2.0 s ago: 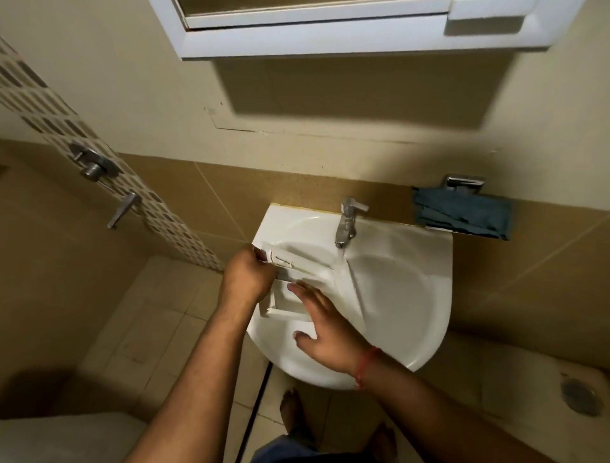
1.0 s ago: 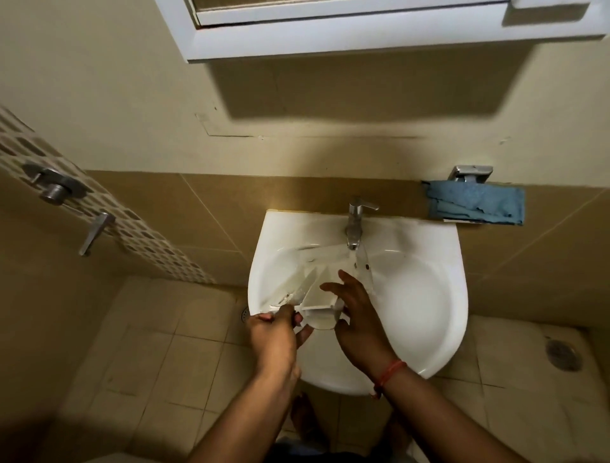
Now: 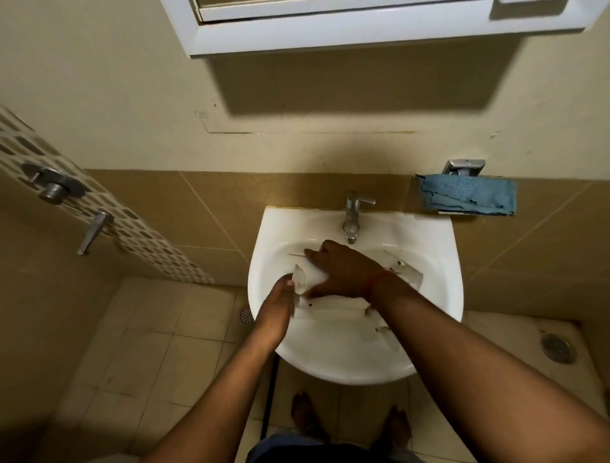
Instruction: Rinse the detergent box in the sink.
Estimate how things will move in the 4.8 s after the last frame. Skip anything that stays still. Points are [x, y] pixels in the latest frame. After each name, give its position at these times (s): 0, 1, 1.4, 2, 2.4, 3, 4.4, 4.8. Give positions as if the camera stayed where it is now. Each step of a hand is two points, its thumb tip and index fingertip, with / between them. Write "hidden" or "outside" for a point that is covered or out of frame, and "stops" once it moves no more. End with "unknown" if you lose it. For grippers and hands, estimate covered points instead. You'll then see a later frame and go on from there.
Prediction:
white Whirlpool detergent drawer: [351, 296] [351, 289] [335, 291] [356, 288] [356, 287] [346, 286] [347, 284] [333, 271]
left hand: [292, 279]/[300, 274] [316, 272]/[306, 274] [304, 265]/[305, 274] [309, 252]/[313, 262] [309, 256]/[306, 264] [308, 256]/[300, 255] [308, 257]/[303, 251] [295, 251]/[287, 231]
right hand: [306, 295]/[306, 247] [409, 268]/[409, 255] [355, 245]/[349, 242] [299, 289]/[314, 265] [321, 284]/[316, 279] [335, 277]/[353, 259] [359, 278]/[358, 267] [377, 270]/[380, 260]

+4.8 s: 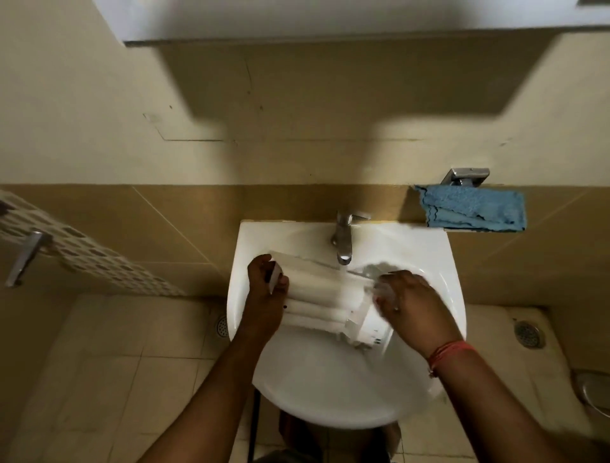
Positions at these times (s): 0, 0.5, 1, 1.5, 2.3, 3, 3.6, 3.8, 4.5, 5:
white Whirlpool detergent drawer: [329, 302] [349, 302] [360, 319] [349, 317] [355, 314] [341, 309] [337, 306] [331, 306] stops
left hand: [282, 279]/[271, 256] [359, 325]/[365, 275] [291, 329]/[275, 336] [290, 314]/[295, 319] [295, 292]/[307, 290] [295, 285]/[290, 274] [291, 287]/[290, 275] [285, 287]/[286, 277] [290, 285]/[284, 271] [290, 286]/[283, 272]
right hand: [378, 298]/[380, 284] [345, 328]/[349, 278] [420, 337]/[411, 307] [395, 329]/[400, 332] [306, 333]/[298, 304] [353, 298]/[361, 278] [334, 302]/[344, 277] [331, 306]/[334, 282] [353, 297]/[367, 282] [331, 286]/[339, 284]

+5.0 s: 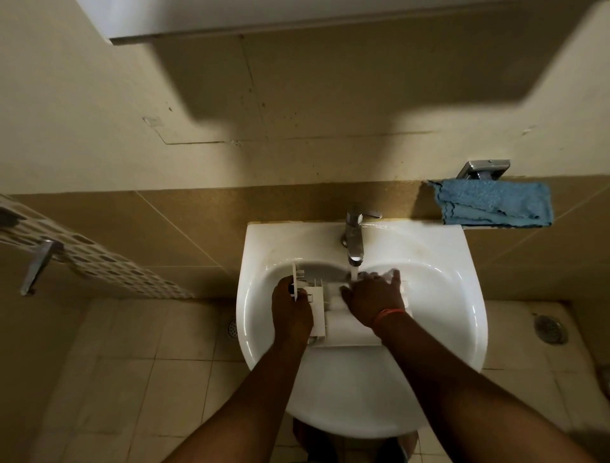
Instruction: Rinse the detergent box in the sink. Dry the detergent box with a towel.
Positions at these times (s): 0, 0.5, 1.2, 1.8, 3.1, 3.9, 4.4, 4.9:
white Whirlpool detergent drawer: [343, 312] [361, 315] [358, 314] [387, 304] [354, 321] [471, 316] [444, 325] [419, 337]
left hand: [300, 289]/[293, 275] [311, 295]/[309, 276] [368, 347]/[395, 313] [337, 303]/[333, 285] [300, 311]/[304, 294] [410, 330]/[394, 285] [365, 311]/[367, 290] [339, 323]/[332, 281]
right hand: [342, 288]/[351, 285] [377, 305]/[372, 286] [403, 290]/[388, 280] [452, 292]/[440, 266] [380, 220]/[382, 209] [559, 298]/[560, 253] [535, 307]/[543, 248] [519, 314]/[531, 265]

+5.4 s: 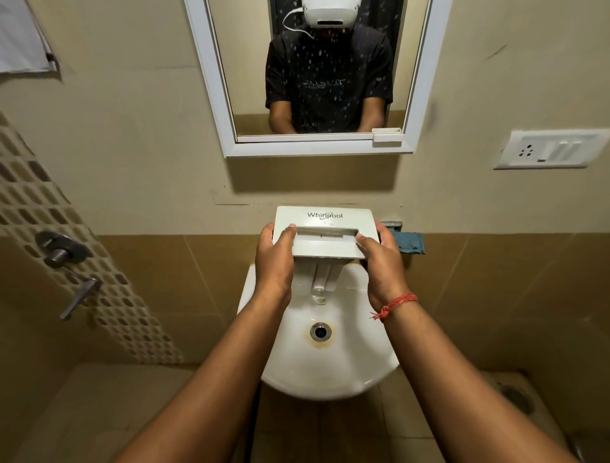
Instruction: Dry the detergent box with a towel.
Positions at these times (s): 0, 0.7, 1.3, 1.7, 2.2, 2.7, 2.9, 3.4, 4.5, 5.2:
white Whirlpool detergent drawer: [324, 244] [321, 246] [317, 266] [321, 265] [315, 274] [186, 389] outside hidden hidden hidden
blue towel: [408, 242] [408, 242] [408, 242] [386, 242] [376, 250] [284, 321] outside hidden hidden hidden
left hand: [294, 227]/[292, 220] [289, 239]/[285, 230] [286, 263]/[281, 254] [294, 269]/[284, 262] [289, 283]/[278, 274] [136, 443]/[114, 429] outside unknown
right hand: [356, 238]/[361, 219] [352, 233]/[356, 219] [367, 237]/[366, 239] [385, 257]/[387, 232] [392, 248]/[385, 245] [281, 307]/[268, 306] outside unknown

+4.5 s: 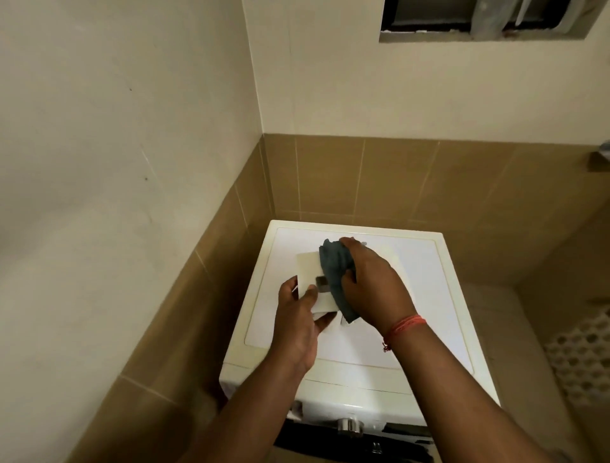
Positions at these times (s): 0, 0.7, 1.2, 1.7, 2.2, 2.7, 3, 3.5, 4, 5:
white Whirlpool detergent drawer: [329, 285] [326, 284] [327, 284] [352, 269] [352, 264] [359, 264] [331, 275] [336, 275] [340, 276] [334, 275]
blue towel: [338, 274] [336, 256] [331, 261] [298, 251] [289, 248] [289, 244] [335, 235] [349, 233] [359, 233] [351, 239]
left hand: [315, 287]/[305, 273] [319, 310]/[310, 272] [336, 297]/[323, 273] [316, 279]/[308, 254] [319, 269]/[304, 249] [330, 289]/[325, 262] [344, 297]/[333, 263] stops
right hand: [348, 263]/[341, 247] [352, 252]/[344, 225] [334, 279]/[330, 238] [289, 275]/[297, 246] [282, 267]/[288, 239] [301, 261]/[298, 235] [329, 252]/[340, 238] [344, 250]/[355, 230] [360, 257]/[365, 233] [334, 259]/[344, 233]

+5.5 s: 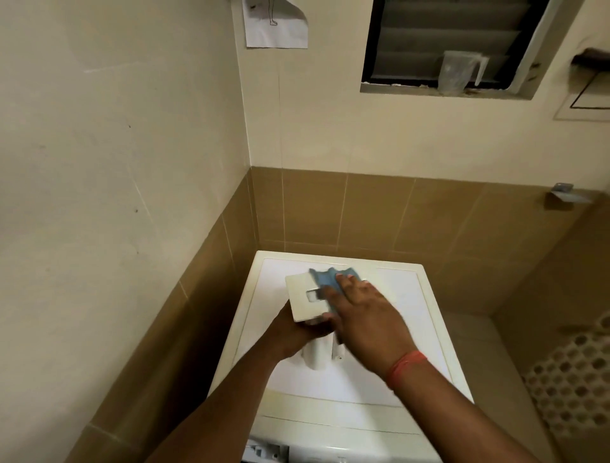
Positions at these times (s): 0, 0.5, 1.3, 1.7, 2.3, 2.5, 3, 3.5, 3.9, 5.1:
white Whirlpool detergent drawer: [319, 307] [324, 307] [329, 301] [328, 313] [328, 313] [339, 305] [346, 297] [336, 313] [351, 345] [357, 353]
blue towel: [332, 282] [345, 280] [351, 259] [341, 257] [335, 283] [367, 263] [296, 291] [386, 316] [415, 357] [331, 324]
left hand: [336, 325]/[325, 296] [338, 327]/[327, 297] [327, 321]/[317, 288] [329, 328]/[317, 300] [337, 329]/[331, 302] [333, 331]/[331, 302] [330, 343]/[329, 318] [336, 317]/[320, 298] [337, 341]/[326, 334] [325, 302]/[316, 288]
right hand: [329, 313]/[328, 291] [352, 315]/[341, 285] [359, 261]/[353, 255] [319, 288]/[323, 278] [342, 302]/[331, 280] [378, 269]/[372, 253] [296, 308]/[278, 289] [396, 329]/[391, 300] [427, 356]/[422, 336] [318, 351]/[308, 322]

